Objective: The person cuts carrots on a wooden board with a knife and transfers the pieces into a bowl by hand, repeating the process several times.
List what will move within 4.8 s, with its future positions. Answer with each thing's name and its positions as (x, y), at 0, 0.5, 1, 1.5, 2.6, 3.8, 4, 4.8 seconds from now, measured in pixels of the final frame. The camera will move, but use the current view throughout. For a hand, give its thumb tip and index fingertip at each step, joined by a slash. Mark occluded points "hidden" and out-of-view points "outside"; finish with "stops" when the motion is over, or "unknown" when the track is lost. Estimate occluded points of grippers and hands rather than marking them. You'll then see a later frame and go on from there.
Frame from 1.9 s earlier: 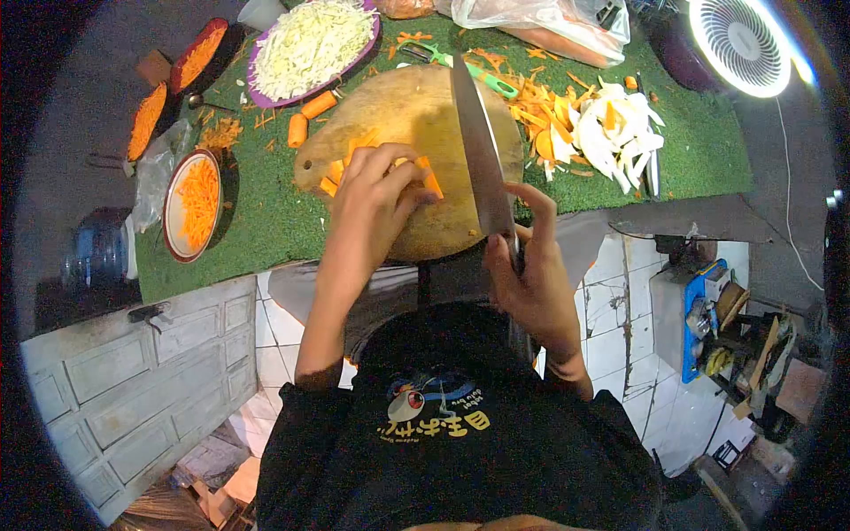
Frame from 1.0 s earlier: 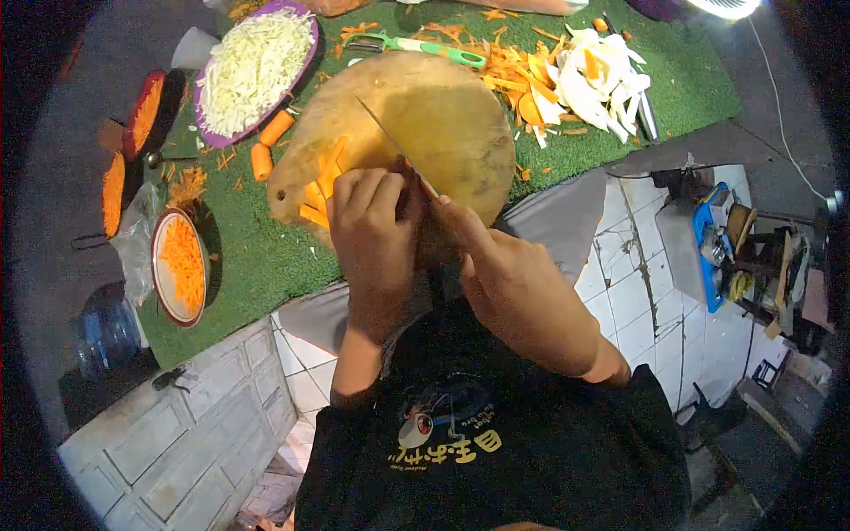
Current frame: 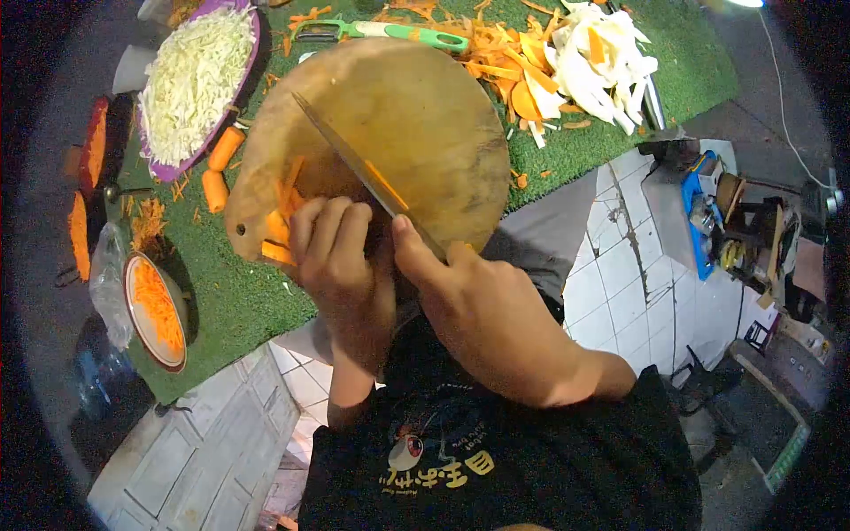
large steel kitchen knife: (388, 199) (392, 206) (382, 198) (385, 194) (391, 211) (389, 222) (402, 220) (386, 225)
flat carrot slice: hidden hidden hidden hidden (396, 217) (385, 221) (388, 223) (377, 234)
left hand: (390, 222)/(369, 217) (393, 222)/(365, 222) (390, 223)/(367, 221) (392, 219)/(371, 223) (384, 220)/(369, 217) (373, 223)/(366, 218) (377, 223)/(368, 219) (363, 238)/(363, 231)
right hand: (435, 290)/(414, 228) (443, 302)/(418, 234) (437, 295)/(415, 234) (445, 289)/(418, 232) (443, 277)/(408, 226) (423, 258)/(412, 216) (436, 258)/(411, 204) (416, 244)/(385, 192)

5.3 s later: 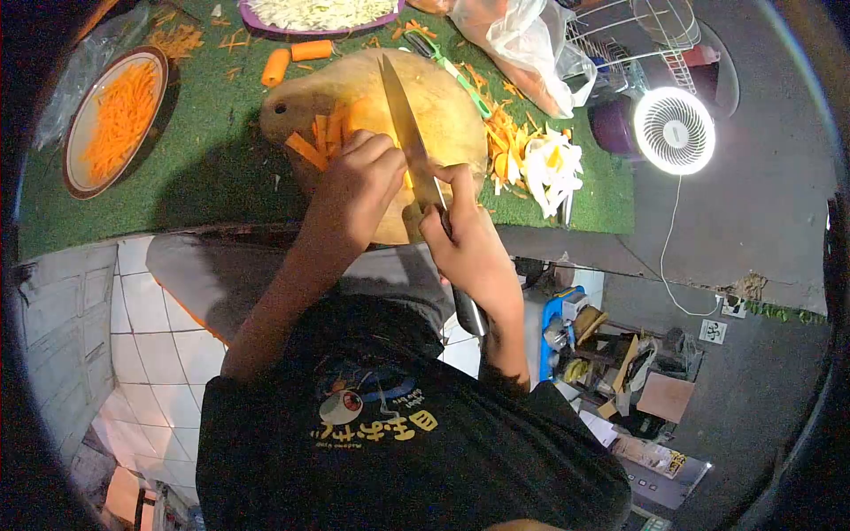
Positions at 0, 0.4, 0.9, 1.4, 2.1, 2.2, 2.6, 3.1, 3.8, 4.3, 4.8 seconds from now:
large steel kitchen knife: (422, 177) (421, 179) (419, 157) (451, 162) (523, 149) (514, 154) (456, 136) (382, 140) (396, 195) (367, 284) (402, 266)
bunch of thin carrot strips: hidden hidden hidden hidden (532, 142) (525, 144) (478, 132) (396, 123) (379, 180) (200, 98) (97, 106)
left hand: (400, 178)/(400, 166) (400, 175)/(400, 168) (396, 178)/(397, 166) (406, 172)/(398, 167) (397, 160)/(407, 141) (407, 164)/(422, 137) (122, 91)/(121, 89) unknown
right hand: (428, 212)/(438, 171) (429, 213)/(433, 175) (420, 182)/(431, 149) (451, 193)/(463, 152) (519, 202)/(544, 168) (518, 206)/(542, 171) (476, 197)/(503, 158) (446, 186)/(457, 168) (433, 214)/(430, 196) (417, 290)/(414, 280) (450, 299)/(445, 277)

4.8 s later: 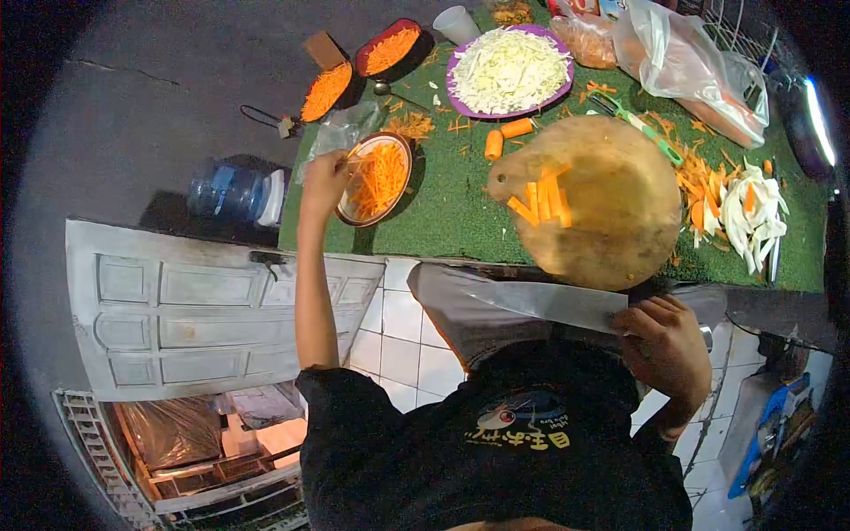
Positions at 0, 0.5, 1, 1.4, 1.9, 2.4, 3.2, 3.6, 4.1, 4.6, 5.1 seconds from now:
large steel kitchen knife: (584, 308) (627, 279) (742, 239) (730, 241) (726, 252) (729, 256) (723, 259) (704, 256) (681, 241) (671, 235) (668, 244)
flat carrot slice: hidden hidden hidden hidden hidden hidden hidden (593, 228) (591, 231) (556, 197) hidden
left hand: (352, 167)/(350, 162) (358, 181)/(360, 173) (459, 175)/(471, 174) (547, 217)/(565, 208) (577, 200)/(591, 195) (548, 217)/(562, 200) (569, 207)/(582, 192) (603, 198)/(601, 168) (587, 249)/(588, 222) (553, 200)/(539, 177) (595, 201)/(600, 177)
right hand: (622, 346)/(618, 323) (662, 329)/(664, 316) (717, 299)/(731, 296) (700, 300)/(717, 295) (703, 301)/(722, 295) (707, 302)/(725, 295) (701, 305)/(716, 305) (683, 307)/(700, 301) (665, 298)/(685, 292) (655, 296)/(676, 286) (661, 283)/(676, 262)

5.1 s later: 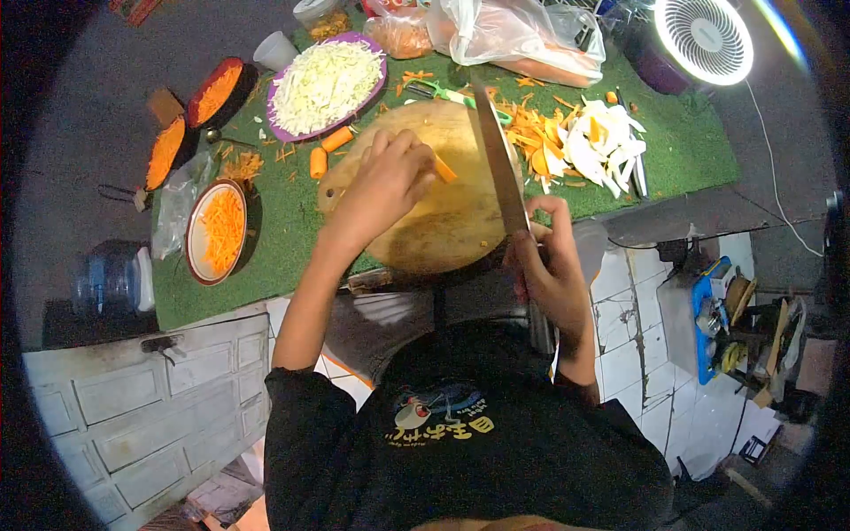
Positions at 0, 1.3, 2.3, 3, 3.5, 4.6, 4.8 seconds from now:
large steel kitchen knife: (510, 199) (455, 212) (449, 223) (452, 221) (441, 181) (435, 183) (444, 196)
flat carrot slice: (442, 169) hidden hidden hidden hidden (430, 207) (428, 205)
bunch of thin carrot strips: hidden hidden (446, 196) (451, 200) (438, 174) hidden hidden
left hand: (425, 184)/(425, 159) (434, 209)/(427, 200) (432, 217)/(424, 205) (434, 214)/(426, 203) (432, 216)/(423, 205) (427, 210)/(422, 203) (429, 208)/(425, 199)
right hand: (515, 238)/(525, 213) (468, 257)/(467, 219) (459, 290)/(450, 241) (456, 282)/(453, 230) (449, 242)/(445, 204) (451, 229)/(446, 191) (454, 225)/(453, 188)

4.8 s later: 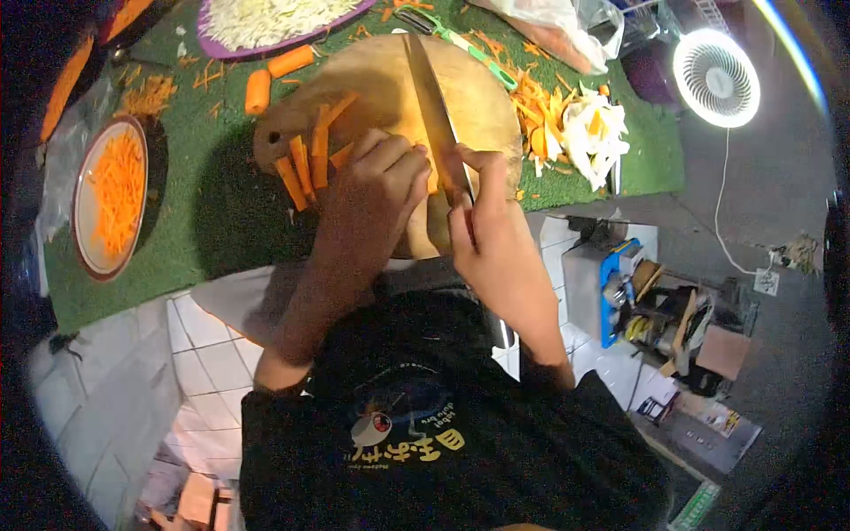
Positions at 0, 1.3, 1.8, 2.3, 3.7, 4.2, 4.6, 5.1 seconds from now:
large steel kitchen knife: (450, 166) (443, 175) (439, 179) (436, 179) (442, 184) (432, 175) (428, 164) (463, 161)
left hand: (421, 177)/(418, 164) (415, 180)/(415, 169) (417, 179)/(410, 178) (415, 176)/(407, 177) (414, 185)/(404, 173) (418, 182)/(404, 173) (414, 184)/(405, 181) (416, 180)/(407, 166)
right hand: (458, 206)/(463, 158) (454, 208)/(461, 156) (443, 218)/(452, 170) (439, 219)/(451, 175) (448, 233)/(457, 181) (441, 229)/(449, 189) (429, 224)/(443, 183) (464, 184)/(470, 141)

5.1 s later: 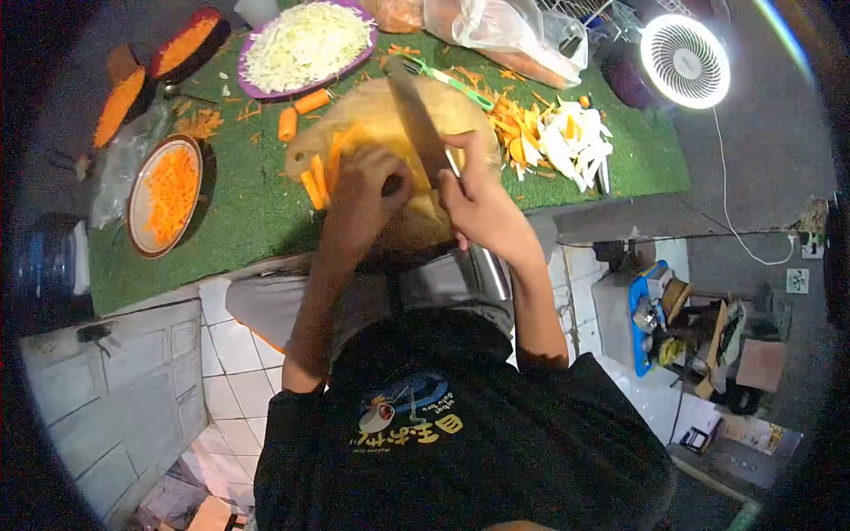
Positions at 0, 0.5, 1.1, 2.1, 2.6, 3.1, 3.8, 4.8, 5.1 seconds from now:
large steel kitchen knife: (437, 162) (490, 141) (513, 134) (439, 122) (557, 172) (547, 155) (434, 154) (254, 268) (298, 316)
single thin carrot strip: hidden (416, 168) (416, 168) (416, 168) (416, 168) (416, 168) (180, 156) hidden hidden
bunch of thin carrot strips: hidden (481, 113) (513, 118) (540, 142) (555, 157) (560, 147) (446, 139) (204, 205) (142, 183)
left hand: (408, 185)/(399, 174) (403, 162)/(400, 153) (401, 178)/(404, 159) (405, 222)/(401, 215) (518, 136)/(536, 114) (420, 149)/(441, 136) (193, 152)/(184, 126) (197, 223)/(197, 216) (138, 180)/(135, 175)
right hand: (439, 179)/(442, 147) (503, 186)/(495, 145) (522, 181)/(520, 148) (449, 156)/(435, 111) (578, 217)/(580, 192) (563, 208)/(567, 185) (493, 205)/(482, 175) (303, 278)/(278, 268) (344, 320)/(317, 314)

